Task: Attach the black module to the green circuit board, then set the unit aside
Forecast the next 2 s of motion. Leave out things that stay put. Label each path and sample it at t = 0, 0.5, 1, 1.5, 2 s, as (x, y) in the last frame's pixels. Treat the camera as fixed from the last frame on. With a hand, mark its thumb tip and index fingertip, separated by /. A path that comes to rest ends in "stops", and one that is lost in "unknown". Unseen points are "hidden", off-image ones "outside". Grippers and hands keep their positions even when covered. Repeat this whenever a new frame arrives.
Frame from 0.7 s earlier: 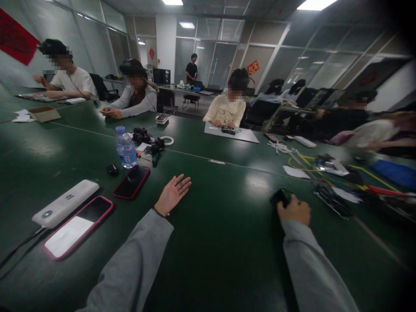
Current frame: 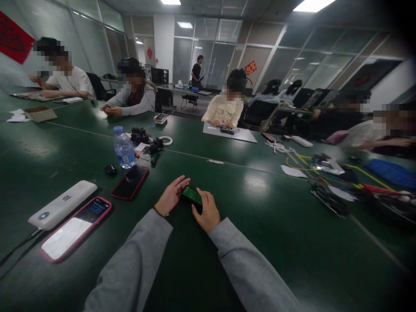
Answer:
black module casing: (192, 198) (194, 194) (197, 193) (195, 193) (193, 189)
left hand: (179, 179)/(185, 176) (184, 182)/(187, 177) (192, 192)/(194, 183) (191, 192)/(191, 184) (190, 190)/(187, 183)
right hand: (195, 205)/(198, 189) (197, 201)/(197, 190) (204, 192)/(201, 191) (205, 191)/(196, 191) (187, 193)/(200, 180)

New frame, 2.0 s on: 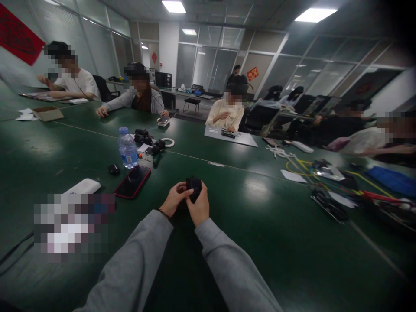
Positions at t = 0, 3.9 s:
black module casing: (194, 189) (326, 223)
left hand: (190, 191)/(188, 184) (174, 176)/(189, 174)

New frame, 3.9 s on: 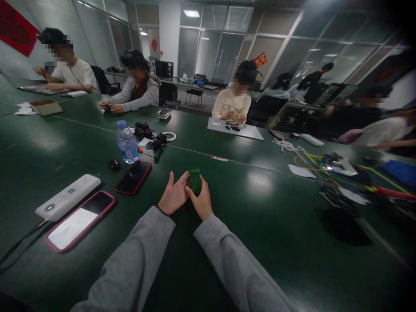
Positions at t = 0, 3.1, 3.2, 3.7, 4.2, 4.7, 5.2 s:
green circuit board with small display: (195, 181) hidden hidden (194, 189) (197, 189) (189, 189) (193, 188)
black module casing: (344, 226) hidden (307, 207) (194, 196) (198, 198) (190, 196) (196, 188)
left hand: (175, 172)/(191, 170) (181, 174)/(189, 173) (181, 174)/(189, 173) (185, 177)/(187, 172) (190, 183)/(187, 173) (186, 180)/(186, 172) (188, 179)/(189, 171)

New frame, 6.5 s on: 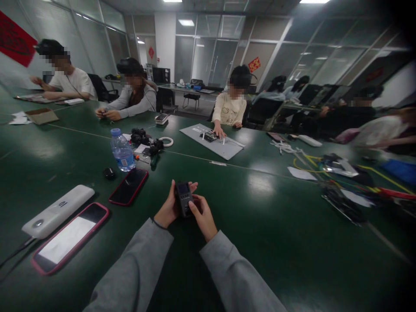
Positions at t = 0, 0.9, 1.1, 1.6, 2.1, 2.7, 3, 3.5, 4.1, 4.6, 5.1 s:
black module casing: (184, 198) (196, 197) (197, 196) (194, 193) (190, 198) (188, 197) (196, 194) (204, 192) (273, 199) (304, 214) (368, 247)
left hand: (174, 180)/(192, 182) (197, 197)/(195, 188) (197, 197)/(195, 187) (194, 196)/(192, 185) (181, 183)/(198, 189) (173, 185)/(191, 187) (172, 184)/(188, 184) (175, 184)/(191, 186) (170, 184)/(186, 184) stops
right hand: (191, 202)/(192, 195) (201, 198)/(205, 196) (203, 197)/(206, 196) (201, 198)/(202, 191) (196, 201)/(195, 193) (190, 207)/(197, 191) (201, 203)/(204, 188) (197, 201)/(209, 189) (260, 201)/(270, 197) unknown

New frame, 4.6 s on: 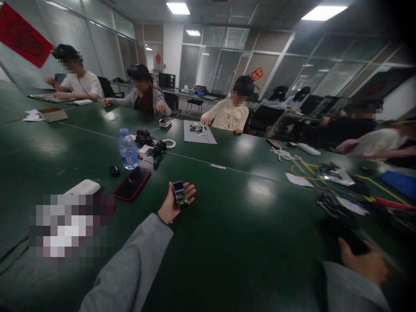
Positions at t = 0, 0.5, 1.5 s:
green circuit board with small display: (180, 194) (180, 194) (196, 189)
black module casing: (295, 214) (347, 241) (347, 241)

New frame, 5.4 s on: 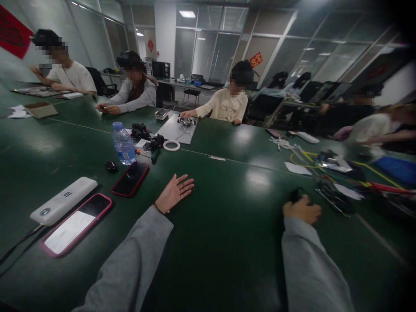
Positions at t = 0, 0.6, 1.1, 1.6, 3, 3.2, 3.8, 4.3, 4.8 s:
left hand: (176, 175)/(187, 175) (180, 177)/(183, 173) (185, 182)/(185, 173) stops

